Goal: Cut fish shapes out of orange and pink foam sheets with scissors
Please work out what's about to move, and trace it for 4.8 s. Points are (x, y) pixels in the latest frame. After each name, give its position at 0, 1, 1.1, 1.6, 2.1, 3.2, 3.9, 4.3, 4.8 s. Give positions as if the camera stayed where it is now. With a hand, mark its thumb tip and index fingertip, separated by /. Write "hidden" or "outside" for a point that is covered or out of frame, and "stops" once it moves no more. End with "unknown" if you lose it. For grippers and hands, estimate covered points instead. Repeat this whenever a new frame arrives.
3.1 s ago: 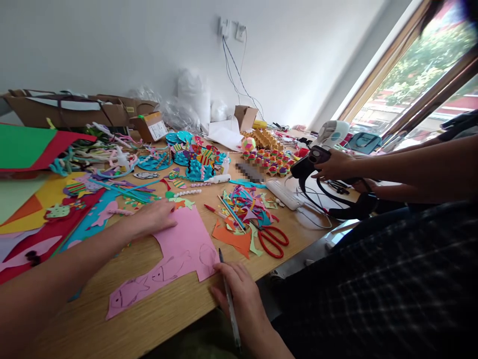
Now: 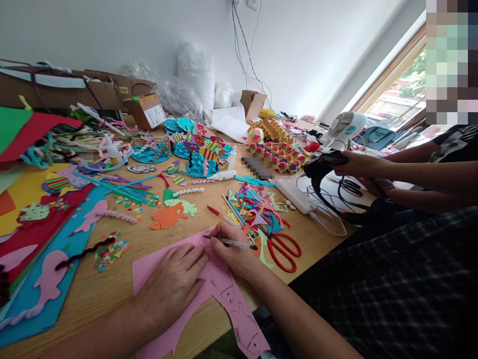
right hand: (213, 240)/(210, 240) (219, 245)/(215, 247) (219, 246)/(216, 248) (216, 242)/(213, 244) (216, 245)/(214, 247) stops

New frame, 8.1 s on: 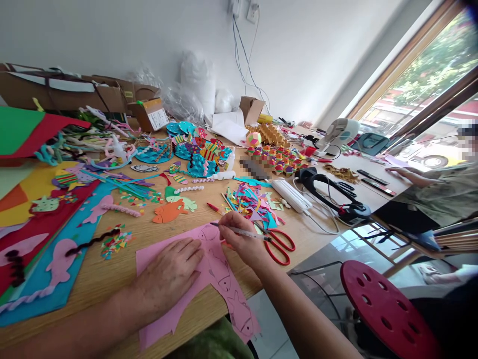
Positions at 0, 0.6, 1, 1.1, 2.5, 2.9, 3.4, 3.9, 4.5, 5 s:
pink sheet with fish drawings: (204, 271) (204, 271) (204, 271) (204, 271) (204, 271) (204, 271) (204, 271) (204, 271) (186, 268) (180, 269)
clear pen with black tip: (238, 231) (199, 230) (199, 221) (201, 214) (220, 197) stops
left hand: (190, 265)/(204, 255) (207, 247)/(213, 245) (205, 227)/(200, 227) (211, 222)/(205, 222) (182, 215)/(179, 216) (186, 207)/(179, 202) (193, 209)/(191, 197) (192, 204)/(192, 193) (178, 231)/(190, 230) (173, 238)/(192, 230)
right hand: (220, 228)/(220, 229) (208, 211)/(196, 204) (204, 209)/(193, 199) (201, 210)/(192, 200) (210, 228)/(207, 228) (201, 217)/(199, 222) (193, 203)/(194, 214) (202, 204)/(195, 214) (204, 236)/(196, 230) (205, 234)/(201, 230)

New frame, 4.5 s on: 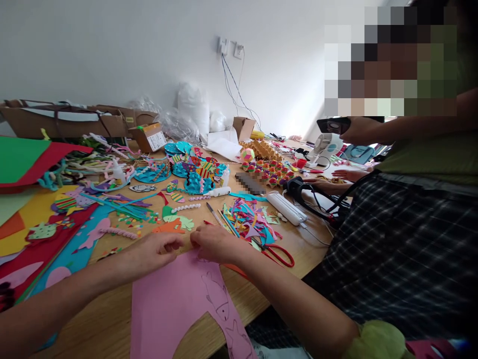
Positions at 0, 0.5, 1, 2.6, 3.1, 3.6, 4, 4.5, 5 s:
pink sheet with fish drawings: (183, 292) (176, 294) (175, 292) (167, 174) (159, 175) (164, 186) (163, 175) (175, 185) (180, 193)
red-handled scissors: (274, 253) (274, 253) (274, 253) (274, 260) (278, 267) (250, 272) (230, 258) (240, 258) (238, 265)
left hand: (175, 252)/(187, 250) (170, 260)/(189, 250) (175, 260)/(192, 253) (189, 193)/(189, 189) (180, 198)/(173, 193) (183, 205)/(180, 201) (188, 190)/(182, 177) (196, 202)/(191, 186) (198, 206)/(196, 199)
right hand: (201, 256)/(194, 250) (203, 254)/(198, 250) (204, 251)/(200, 253) (270, 255)/(270, 256) (281, 268)/(280, 268) (235, 276)/(236, 271) (212, 240)/(208, 250) (214, 242)/(221, 257) (211, 246)/(218, 263)

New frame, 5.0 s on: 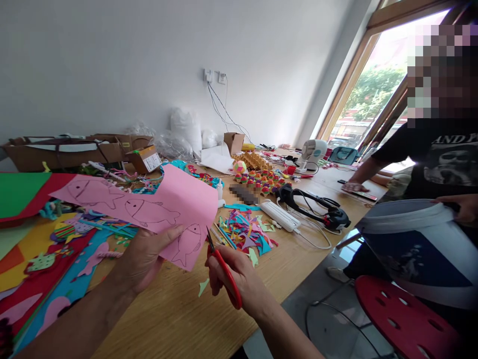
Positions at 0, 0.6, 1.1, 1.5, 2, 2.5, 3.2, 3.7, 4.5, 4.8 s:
pink sheet with fish drawings: (170, 211) (174, 216) (176, 224) (177, 231) (179, 235) (184, 239) (187, 243) (190, 244) (192, 247) (192, 254)
red-handled scissors: (222, 268) (223, 270) (226, 281) (225, 286) (223, 288) (222, 291) (222, 293) stops
left hand: (189, 222)/(187, 215) (190, 229)/(187, 227) unknown
right hand: (204, 258)/(211, 274) (207, 264)/(217, 280) (207, 277)/(220, 289) (211, 281)/(222, 294) (209, 284)/(224, 297) (205, 290)/(217, 302) (201, 286)/(210, 304) (198, 283)/(213, 304) stops

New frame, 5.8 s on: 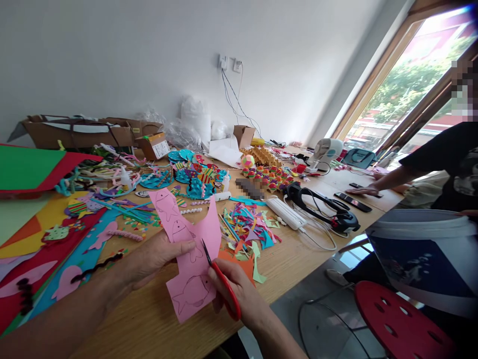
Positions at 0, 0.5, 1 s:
pink sheet with fish drawings: (193, 249) (194, 258) (196, 261)
left hand: (202, 241)/(201, 236) (205, 248)/(202, 243) (206, 252)/(204, 248)

